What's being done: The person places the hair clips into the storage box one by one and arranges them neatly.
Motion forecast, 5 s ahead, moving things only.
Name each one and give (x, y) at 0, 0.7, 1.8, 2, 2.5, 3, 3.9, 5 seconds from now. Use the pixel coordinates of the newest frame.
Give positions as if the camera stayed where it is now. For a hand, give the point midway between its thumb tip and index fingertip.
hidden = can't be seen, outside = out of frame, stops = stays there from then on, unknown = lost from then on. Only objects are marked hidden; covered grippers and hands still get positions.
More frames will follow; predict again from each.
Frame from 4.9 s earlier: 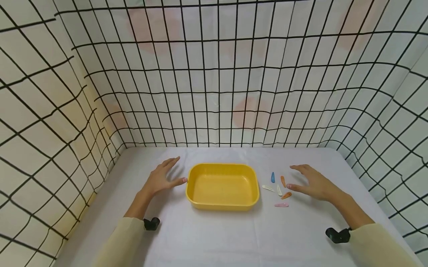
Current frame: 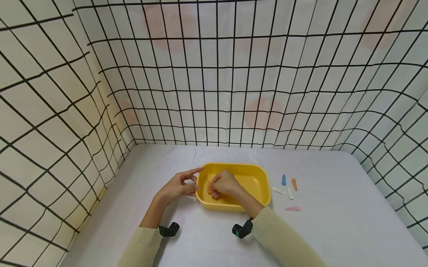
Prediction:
right hand: (213, 188) (214, 188) (253, 175) (264, 172) (286, 176) (291, 187) (292, 194) (292, 188)

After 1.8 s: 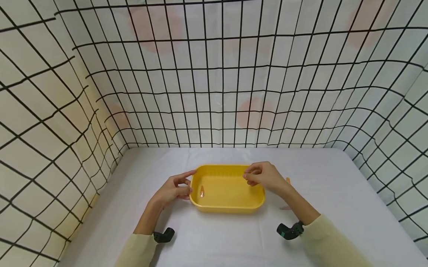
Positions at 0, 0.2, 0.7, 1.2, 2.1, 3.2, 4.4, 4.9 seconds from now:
white hair clip: (285, 194) (285, 194) (285, 194) (285, 194) (284, 193) (284, 188) (258, 173) (244, 174)
right hand: (247, 175) (257, 172) (280, 175) (285, 186) (286, 193) (286, 187) (261, 171) (246, 173)

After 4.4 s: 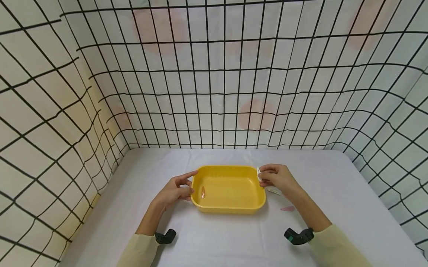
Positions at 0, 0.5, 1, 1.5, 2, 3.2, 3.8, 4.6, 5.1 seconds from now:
white hair clip: (259, 174) (245, 175) (230, 178) (219, 184) (214, 187) (208, 192) stops
right hand: (262, 172) (247, 174) (233, 177) (222, 183) (217, 187) (212, 191) (218, 191) (244, 178) (267, 173)

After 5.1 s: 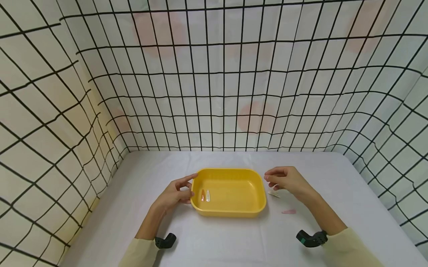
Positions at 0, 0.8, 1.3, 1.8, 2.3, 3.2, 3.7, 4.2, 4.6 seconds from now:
right hand: (267, 176) (287, 184) (292, 186) (294, 183) (290, 185) (291, 185) (293, 185) (293, 181) (287, 178)

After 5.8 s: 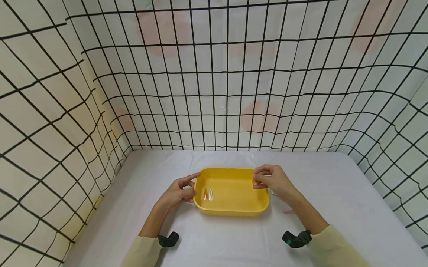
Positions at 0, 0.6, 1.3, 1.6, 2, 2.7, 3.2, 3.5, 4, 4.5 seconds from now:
orange hair clip: (253, 178) (231, 183) (218, 191) (216, 193) stops
right hand: (256, 174) (233, 180) (220, 189) (220, 192) (219, 193) (232, 184) (247, 177) (258, 174) (272, 174) (278, 178)

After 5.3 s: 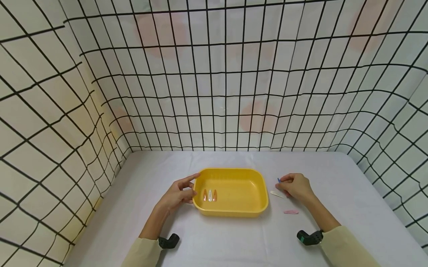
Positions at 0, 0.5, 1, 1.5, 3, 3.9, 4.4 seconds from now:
blue hair clip: (280, 181) (280, 182) (281, 182) (280, 179) (251, 177) (229, 184) (224, 190)
right hand: (281, 183) (282, 183) (285, 181) (284, 175) (255, 174) (232, 182) (226, 189)

